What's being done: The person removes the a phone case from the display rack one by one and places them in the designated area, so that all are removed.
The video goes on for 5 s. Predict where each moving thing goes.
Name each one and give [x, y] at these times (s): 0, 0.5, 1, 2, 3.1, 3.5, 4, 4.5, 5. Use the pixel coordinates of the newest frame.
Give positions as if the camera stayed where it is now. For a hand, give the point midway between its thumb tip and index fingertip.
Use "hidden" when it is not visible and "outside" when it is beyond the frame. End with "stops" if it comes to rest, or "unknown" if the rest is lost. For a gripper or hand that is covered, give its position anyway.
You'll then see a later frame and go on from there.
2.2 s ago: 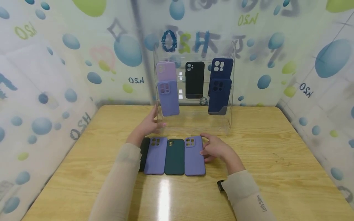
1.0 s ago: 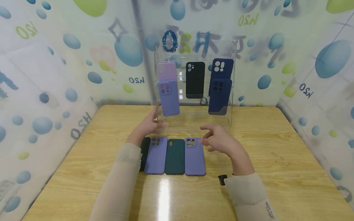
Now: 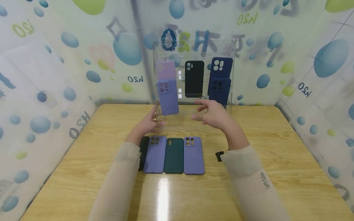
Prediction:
navy blue phone case: [219, 94] [219, 94] [219, 96] [216, 98] [211, 91] [210, 99] [211, 114] [213, 131] [214, 147]
right hand: [189, 109] [215, 81] [220, 82] [218, 87] [217, 81] [217, 87] [217, 100] [218, 117] [217, 132]

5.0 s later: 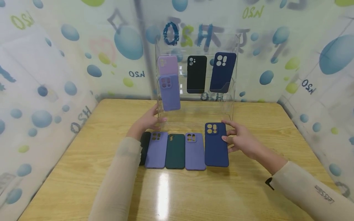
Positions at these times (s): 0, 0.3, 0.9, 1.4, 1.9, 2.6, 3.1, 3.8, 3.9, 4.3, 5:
navy blue phone case: [216, 144] [219, 149] [216, 151] [215, 151] stops
right hand: [219, 129] [221, 134] [217, 136] [217, 138] [215, 141] [214, 137] [211, 123] [178, 90] [176, 88] [171, 84] [169, 89]

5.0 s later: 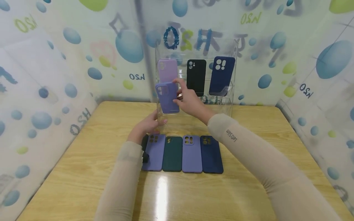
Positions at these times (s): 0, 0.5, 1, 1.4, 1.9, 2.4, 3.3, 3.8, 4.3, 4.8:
lavender phone case: [168, 98] [167, 96] [176, 92] [184, 102] [202, 118] [228, 131] [232, 152] stops
right hand: [169, 91] [168, 90] [180, 85] [190, 95] [208, 109] [232, 121] [234, 142] [234, 144] [234, 147] [231, 145]

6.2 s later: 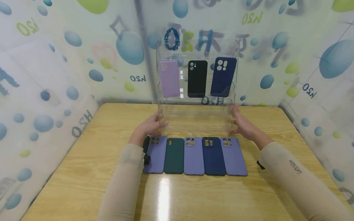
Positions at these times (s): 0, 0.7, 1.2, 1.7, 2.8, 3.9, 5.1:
left hand: [163, 116] [163, 116] [163, 116] [162, 116] [160, 74] [160, 73] [159, 88]
right hand: [230, 106] [222, 115] [223, 115] [222, 114] [223, 114] [224, 115] [230, 66]

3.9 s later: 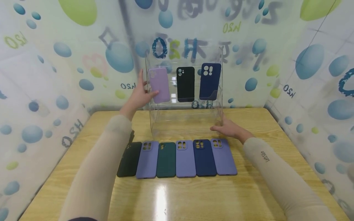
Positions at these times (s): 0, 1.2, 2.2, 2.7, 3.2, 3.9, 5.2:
navy blue phone case: [210, 81] [210, 81] [210, 83] [213, 74] [239, 68] [246, 128] [242, 156]
left hand: [148, 80] [148, 94] [147, 97] [148, 98] stops
right hand: [212, 117] [214, 71] [214, 76] [219, 66] [245, 60] [250, 118] [243, 143]

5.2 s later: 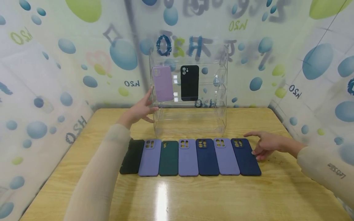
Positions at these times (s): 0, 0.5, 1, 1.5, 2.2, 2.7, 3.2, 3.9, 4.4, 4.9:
black phone case: [190, 83] [190, 83] [190, 83] [190, 83] [190, 83] [190, 82] [193, 71] [239, 83] [263, 113] [269, 149]
left hand: [152, 98] [152, 99] [152, 102] [153, 114] [155, 118] stops
right hand: [246, 144] [236, 92] [202, 63] [191, 70] [192, 75] [193, 75] [197, 61] [242, 71] [264, 103] [266, 136]

